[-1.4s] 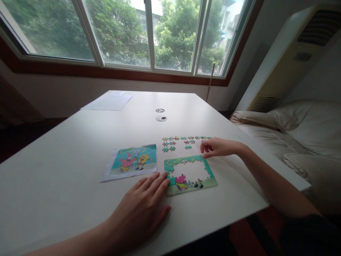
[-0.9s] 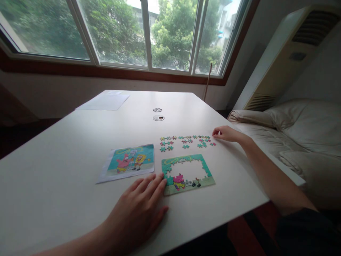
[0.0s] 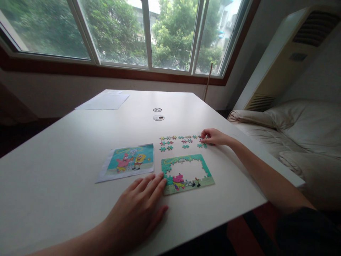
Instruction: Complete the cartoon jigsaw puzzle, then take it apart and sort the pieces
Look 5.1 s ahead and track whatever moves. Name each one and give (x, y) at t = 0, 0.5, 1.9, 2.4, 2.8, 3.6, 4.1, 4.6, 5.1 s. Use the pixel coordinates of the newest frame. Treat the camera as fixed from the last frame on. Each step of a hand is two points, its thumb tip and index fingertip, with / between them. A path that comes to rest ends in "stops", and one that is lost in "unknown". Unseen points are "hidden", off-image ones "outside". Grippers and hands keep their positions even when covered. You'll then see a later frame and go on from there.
teal jigsaw piece: (202, 140) (189, 166) (184, 170) (169, 173) (170, 174) hidden hidden hidden hidden
left hand: (163, 205)/(167, 183) (163, 205)/(168, 183) (163, 205)/(168, 183) (163, 205)/(168, 182) (164, 205)/(168, 183) (165, 209)/(175, 184) (164, 206)/(173, 184) (164, 208)/(174, 188) (164, 207)/(174, 188)
right hand: (201, 142)/(202, 139) (191, 167)/(188, 166) (188, 171)/(188, 169) (171, 173)/(170, 171) (171, 174)/(172, 173) (189, 159)/(187, 159) (195, 149)/(193, 149) (216, 144)/(214, 143) (216, 148)/(216, 146)

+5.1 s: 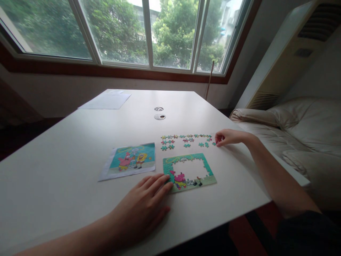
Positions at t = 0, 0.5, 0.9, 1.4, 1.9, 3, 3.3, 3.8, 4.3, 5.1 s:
pink and teal jigsaw piece: (215, 144) (215, 145) (187, 153) (180, 158) (176, 172) stops
pink patterned jigsaw piece: (186, 140) (186, 140) (186, 140) (186, 140) (186, 140) (186, 140) (186, 140) (186, 140) (186, 140) (180, 170)
right hand: (218, 147)/(217, 145) (217, 146)/(218, 145) (190, 155)/(187, 154) (181, 160)/(179, 157) (178, 167)/(177, 168) (185, 166)/(181, 162) (195, 155)/(193, 154) (197, 155)/(195, 156) (188, 141)/(186, 139) (182, 170)/(181, 168)

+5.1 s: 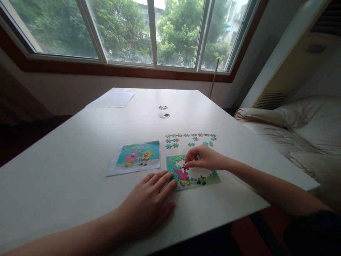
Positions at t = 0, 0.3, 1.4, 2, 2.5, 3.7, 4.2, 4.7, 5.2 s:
teal jigsaw piece with pink marking: (169, 141) (169, 141) (169, 141) (169, 141) (168, 140) (181, 153) (181, 153) (181, 155) (182, 162)
left hand: (171, 203)/(179, 185) (172, 203)/(179, 185) (175, 200)/(180, 186) (166, 139)/(167, 140) (167, 141)/(167, 139) (183, 156)/(179, 156) (180, 153)/(177, 158) (181, 154)/(178, 160) (170, 164)/(174, 163)
right hand: (187, 168)/(186, 166) (186, 168)/(185, 167) (200, 138)/(199, 138) (197, 146)/(195, 147) (196, 147)/(194, 148) (185, 152)/(185, 152) (187, 153)/(187, 152) (188, 156)/(186, 156) (185, 164)/(184, 163)

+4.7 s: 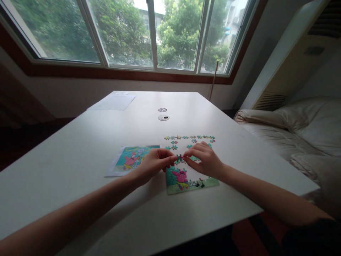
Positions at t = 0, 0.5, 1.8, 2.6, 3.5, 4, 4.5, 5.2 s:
teal jigsaw piece with pink marking: (180, 158) (181, 164) (179, 167) (176, 165) stops
multicolored jigsaw piece: (174, 142) (174, 142) (174, 142) (174, 142) (174, 142) (174, 142) (177, 143) (187, 172)
left hand: (179, 157)/(176, 163) (169, 167)/(173, 165) (171, 177)/(175, 171) (172, 178)/(177, 171) (177, 175)/(179, 170) (177, 173)/(179, 170) (176, 174)/(179, 171) (186, 201)/(189, 188)
right hand: (187, 159)/(185, 158) (183, 166)/(183, 165) (184, 168)/(181, 168) (191, 163)/(188, 163) (193, 149)/(192, 150) (177, 143)/(175, 141) (178, 145)/(177, 144) (189, 174)/(188, 173)

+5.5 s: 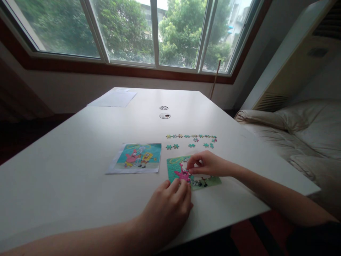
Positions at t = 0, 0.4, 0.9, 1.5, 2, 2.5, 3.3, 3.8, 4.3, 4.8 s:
multicolored jigsaw piece: (188, 171) (193, 167) (188, 169) (189, 169) (191, 170) (195, 173) (195, 171) (195, 171) (190, 170) (189, 170)
left hand: (189, 202)/(191, 189) (190, 201)/(191, 191) (191, 203)/(192, 181) (191, 205)/(193, 183) (191, 208)/(194, 188) stops
right hand: (190, 173)/(189, 171) (193, 164)/(193, 162) (189, 167)/(188, 165) (193, 171)/(187, 168) (196, 171)/(197, 171) (197, 167)/(192, 168) (199, 173)/(195, 168) (196, 176)/(196, 171) (191, 169)/(188, 167) (190, 170)/(189, 167)

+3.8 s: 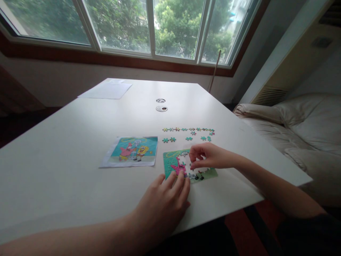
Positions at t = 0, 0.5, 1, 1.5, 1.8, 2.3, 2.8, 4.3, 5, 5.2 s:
pink and turquoise jigsaw piece: (212, 134) (212, 134) (212, 134) (212, 134) (212, 134) (212, 134) (214, 134) (179, 158) stops
left hand: (187, 200)/(190, 181) (187, 200)/(191, 180) (187, 200)/(190, 181) (187, 199)/(191, 181) (187, 200)/(191, 181) (187, 201)/(191, 181) (187, 200)/(191, 181) (183, 195)/(186, 175) stops
right hand: (192, 169)/(193, 164) (187, 162)/(185, 160) (186, 163)/(185, 160) (187, 166)/(187, 163) (198, 147)/(197, 147) (217, 136)/(214, 135) (214, 138)/(214, 136) (180, 159)/(181, 156) (183, 161)/(181, 162) (185, 158)/(181, 158)

